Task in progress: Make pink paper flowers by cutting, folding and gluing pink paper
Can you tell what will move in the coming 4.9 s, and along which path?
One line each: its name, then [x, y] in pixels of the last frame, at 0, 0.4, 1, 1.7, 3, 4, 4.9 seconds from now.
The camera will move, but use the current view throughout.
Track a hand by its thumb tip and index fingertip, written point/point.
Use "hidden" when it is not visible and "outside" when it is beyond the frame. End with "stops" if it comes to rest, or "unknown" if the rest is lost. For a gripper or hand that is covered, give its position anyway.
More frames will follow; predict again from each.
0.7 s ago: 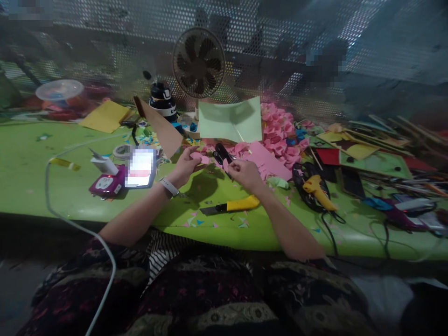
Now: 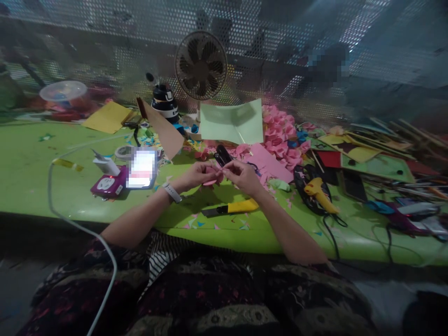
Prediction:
folded pink paper flower: [216, 174] [219, 161] [220, 164] [220, 169] [222, 169] [222, 169] [205, 157]
left hand: [223, 174]/[221, 177] [214, 165]/[216, 152] [217, 166]/[220, 157] [217, 168]/[220, 158] [218, 169]/[215, 169] [220, 171]/[216, 172] [204, 160]/[199, 161]
right hand: [222, 171]/[223, 171] [226, 161]/[229, 163] [223, 165]/[226, 167] [223, 171]/[227, 174] [224, 167]/[228, 160] [224, 170]/[225, 161] [228, 167]/[228, 158]

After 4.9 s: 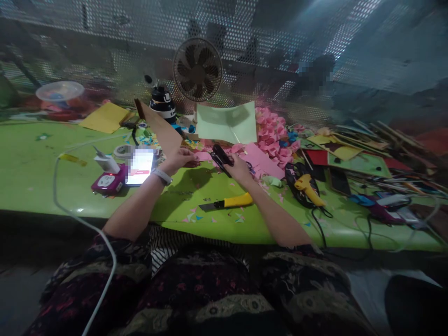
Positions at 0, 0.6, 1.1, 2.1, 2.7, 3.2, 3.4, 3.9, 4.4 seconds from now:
folded pink paper flower: [202, 156] [201, 165] [205, 178] [208, 185] stops
black stapler: [221, 159] [224, 177] [223, 183] [219, 186] stops
left hand: [201, 158]/[197, 159] [200, 165]/[196, 164] [204, 178]/[202, 180] [209, 185]/[206, 184] stops
right hand: [224, 166]/[225, 157] [236, 180]/[232, 171] [235, 186]/[231, 178] [194, 162]/[198, 159] [194, 165]/[198, 160] stops

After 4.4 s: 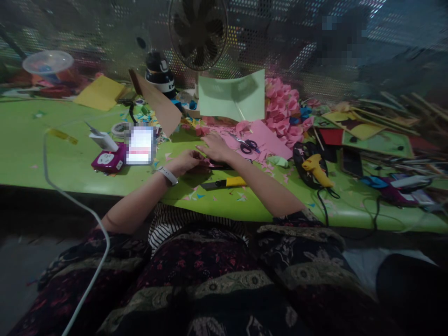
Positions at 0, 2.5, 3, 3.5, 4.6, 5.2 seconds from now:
folded pink paper flower: [211, 164] hidden [208, 162] [210, 158] [209, 137] [210, 137]

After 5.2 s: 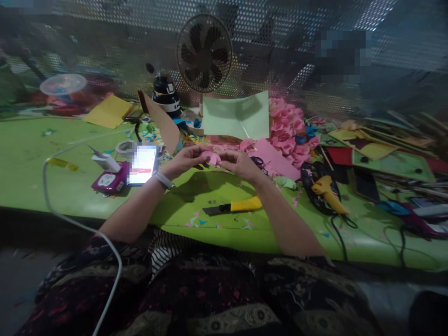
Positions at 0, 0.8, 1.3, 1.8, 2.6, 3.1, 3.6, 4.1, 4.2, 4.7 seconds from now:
left hand: [210, 159]/[212, 155] [210, 160]/[211, 156] [213, 162]/[213, 159] [214, 162]/[215, 154] [215, 166]/[218, 156] [215, 170]/[215, 155] [209, 159]/[211, 146] [209, 156]/[212, 150] [209, 156]/[212, 152] [209, 157]/[211, 153]

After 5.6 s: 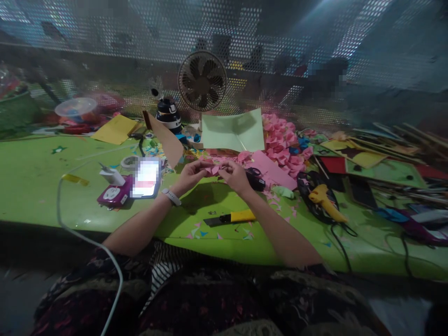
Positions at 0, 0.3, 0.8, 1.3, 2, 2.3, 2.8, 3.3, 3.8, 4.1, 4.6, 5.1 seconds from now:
left hand: [210, 171]/[213, 165] [212, 173]/[215, 169] [211, 174]/[216, 170] [211, 172]/[214, 164] [210, 170]/[211, 164] [211, 170]/[212, 162] [210, 168]/[209, 158] [209, 169]/[211, 166] [203, 160]/[205, 153] [203, 161]/[206, 157] [203, 161]/[206, 159] [212, 172]/[213, 166]
right hand: [218, 172]/[218, 169] [219, 173]/[218, 161] [219, 175]/[214, 163] [219, 172]/[215, 163] [219, 172]/[216, 168] [217, 171]/[213, 169] [216, 171]/[208, 165] [216, 169]/[210, 166] [219, 166]/[214, 164] [219, 167]/[213, 165] [218, 167]/[213, 165] [218, 169]/[211, 168]

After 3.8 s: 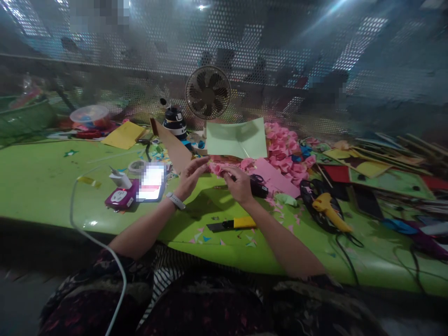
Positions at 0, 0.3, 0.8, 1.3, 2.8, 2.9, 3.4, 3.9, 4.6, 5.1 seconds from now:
left hand: [207, 166]/[210, 159] [208, 166]/[211, 163] [208, 167]/[210, 165] [216, 178]/[217, 172] [213, 172]/[213, 171] [213, 172]/[213, 172] [214, 173]/[214, 172] [215, 174]/[215, 173] [214, 173]/[214, 172] [210, 176]/[214, 174]
right hand: [223, 172]/[218, 170] [222, 173]/[217, 171] [222, 173]/[217, 170] [222, 175]/[215, 173] [227, 167]/[226, 167] [227, 166]/[226, 167] [228, 166]/[226, 167] [227, 168]/[226, 169] [227, 169]/[227, 167] [223, 172]/[223, 170]

